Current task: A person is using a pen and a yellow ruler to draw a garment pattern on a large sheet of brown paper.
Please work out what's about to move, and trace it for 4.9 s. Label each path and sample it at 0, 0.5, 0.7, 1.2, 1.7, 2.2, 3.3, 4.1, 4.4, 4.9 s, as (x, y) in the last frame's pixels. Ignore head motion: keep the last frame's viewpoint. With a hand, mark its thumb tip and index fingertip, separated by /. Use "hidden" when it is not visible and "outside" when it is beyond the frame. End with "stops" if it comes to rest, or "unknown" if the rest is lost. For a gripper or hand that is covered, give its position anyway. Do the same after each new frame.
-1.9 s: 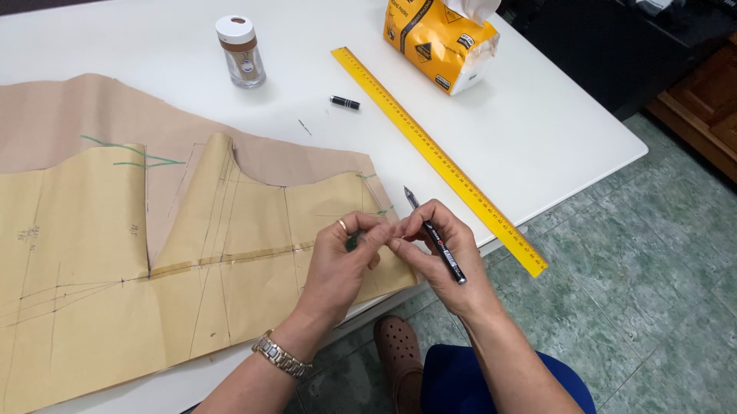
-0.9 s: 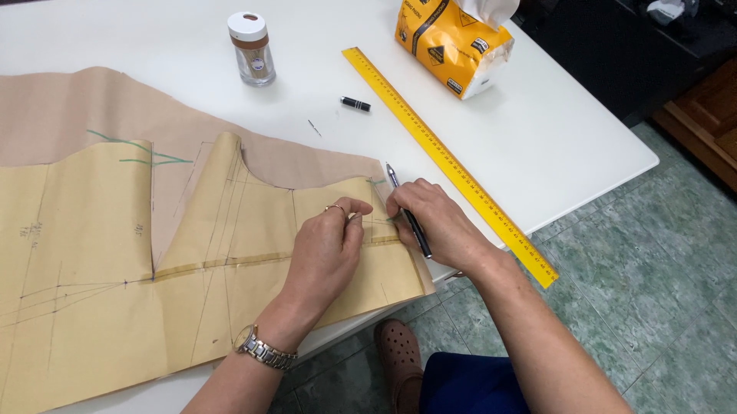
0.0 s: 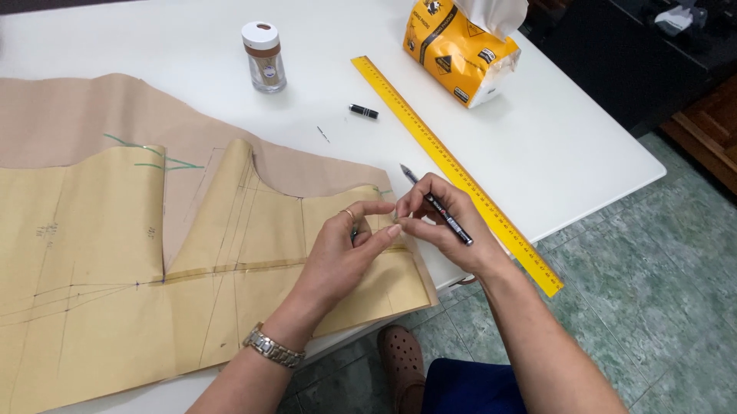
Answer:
black pen: (440, 208) (410, 204) (422, 179) (390, 185) (416, 173) (396, 196) (153, 310) (141, 154) (148, 129) (156, 143)
wad of green tape: (355, 233) (336, 223) (332, 220) (329, 220) (325, 219) (322, 219) hidden hidden hidden hidden
green tape strip: (382, 191) (382, 191) (382, 191) (373, 188) (385, 181) (350, 209) hidden hidden hidden hidden
green tape strip: (167, 167) (167, 167) (167, 167) (167, 167) (167, 167) (167, 167) (167, 167) (144, 164) (160, 147) hidden
left hand: (397, 236)/(393, 214) (370, 196)/(371, 213) (356, 201)/(349, 217) (355, 218)/(345, 229) (342, 214)/(338, 225) (346, 191)/(354, 185) outside (139, 304)/(176, 281) (139, 314)/(178, 286) (150, 309)/(180, 289)
right hand: (398, 223)/(410, 211) (366, 222)/(378, 208) (395, 195)/(400, 179) (383, 199)/(373, 188) (395, 190)/(397, 181) (351, 212)/(367, 197) (117, 335)/(119, 316) (158, 168)/(132, 163) (161, 147)/(136, 136) (170, 153)/(148, 145)

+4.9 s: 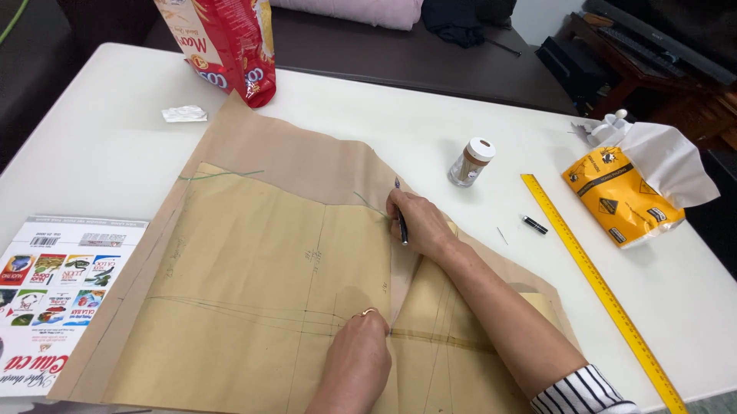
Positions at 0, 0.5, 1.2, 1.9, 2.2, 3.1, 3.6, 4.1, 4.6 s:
black pen: (401, 215) (438, 182) (300, 182) (236, 167) (244, 143) (367, 298) (484, 344) (517, 348) (497, 361)
wad of green tape: hidden hidden (210, 273) hidden hidden (342, 298) (411, 332) (445, 344) (456, 331)
green tape strip: (374, 208) (395, 175) hidden hidden hidden hidden hidden hidden hidden
green tape strip: (221, 175) (221, 175) (221, 175) (220, 174) (239, 160) hidden hidden hidden hidden
left hand: (359, 350)/(379, 339) (369, 302)/(384, 311) (212, 243)/(241, 261) (287, 282)/(292, 294) (281, 292)/(291, 296) (338, 270)/(361, 286) (434, 307)/(423, 314) (447, 316)/(447, 312) (448, 315)/(453, 301)
right hand: (406, 226)/(395, 215) (407, 192)/(418, 182) (254, 203)/(278, 200) (250, 175)/(238, 174) (259, 157)/(241, 145) (346, 298)/(342, 302) (433, 347)/(440, 328) (470, 348)/(478, 326) (460, 339)/(471, 344)

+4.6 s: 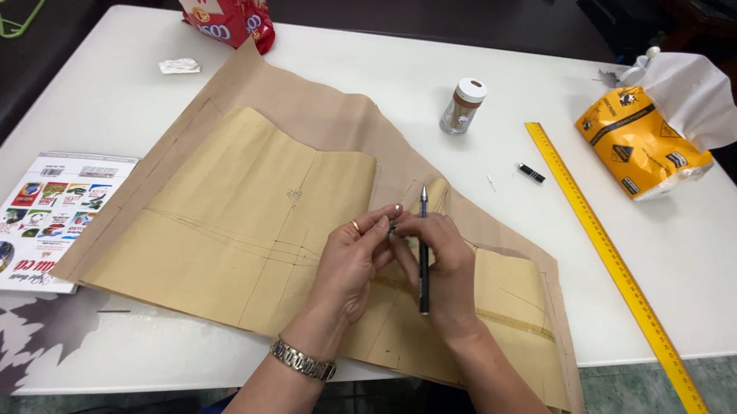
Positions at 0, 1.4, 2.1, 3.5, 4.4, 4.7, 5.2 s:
black pen: (424, 253) (442, 246) (441, 245) (432, 245) (412, 259) (417, 251) (390, 260)
wad of green tape: (391, 230) (386, 223) (390, 225) (372, 237) (369, 239) (369, 233) (364, 232)
left hand: (387, 218)/(399, 209) (390, 222)/(385, 223) (396, 232)/(386, 227) (368, 235)/(369, 222) (367, 244)/(374, 231) (367, 238)/(369, 225) (363, 231)/(367, 220)
right hand: (390, 233)/(397, 235) (390, 240)/(399, 220) (391, 236)/(401, 227) (381, 242)/(389, 223) (375, 246)/(387, 233) (380, 229)/(393, 220) (361, 243)/(372, 229)

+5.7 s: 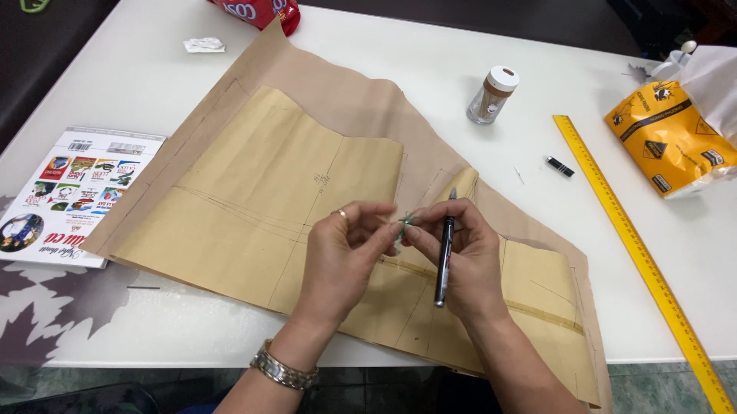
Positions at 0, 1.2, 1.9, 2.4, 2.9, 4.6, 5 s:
black pen: (446, 250) (431, 260) (430, 259) (431, 274) (451, 262) (589, 202) (556, 182)
left hand: (400, 229)/(395, 206) (401, 225)/(402, 219) (388, 225)/(393, 237) (402, 229)/(382, 225) (407, 233)/(409, 223) (273, 289)/(284, 263) (297, 288)/(314, 271)
right hand: (408, 230)/(426, 216) (397, 242)/(414, 229) (394, 244)/(410, 223) (395, 250)/(406, 242) (404, 229)/(422, 233) (581, 190)/(582, 178) (555, 171)/(553, 158)

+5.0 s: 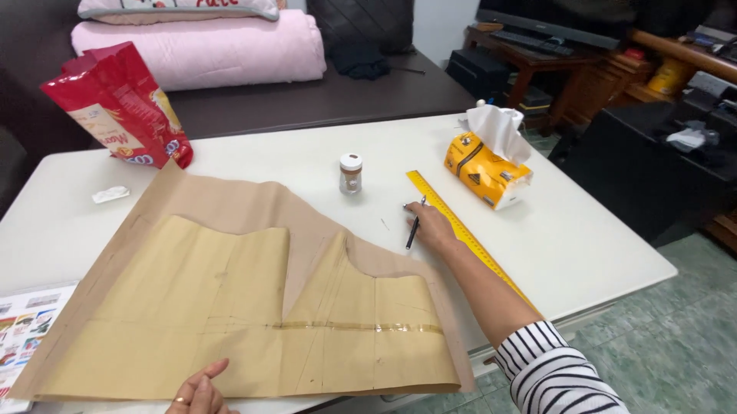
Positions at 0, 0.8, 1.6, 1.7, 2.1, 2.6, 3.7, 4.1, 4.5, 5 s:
black pen: (415, 227) (330, 390) (332, 398) (333, 397) (344, 391) (359, 385) (364, 400) (455, 304) (562, 160) (523, 161)
yellowish paper pattern piece: (259, 316) (270, 313) (270, 320) (269, 320) (277, 317) (281, 316) (353, 297) (364, 244) (481, 160) (449, 178)
left hand: (209, 381)/(226, 361) outside/(147, 410) (192, 409)/(211, 408) (194, 402)/(214, 404) (207, 402)/(218, 403) (110, 412)/outside (272, 334)/(294, 336) (335, 344)/(373, 333) outside/(230, 398) outside
right hand: (409, 219)/(407, 210) (310, 413)/(301, 361) outside/(303, 373) outside/(303, 373) (325, 409)/(315, 367) (338, 400)/(329, 360) outside/(358, 331) (464, 266)/(444, 253) (537, 149)/(533, 146) (516, 167)/(523, 156)

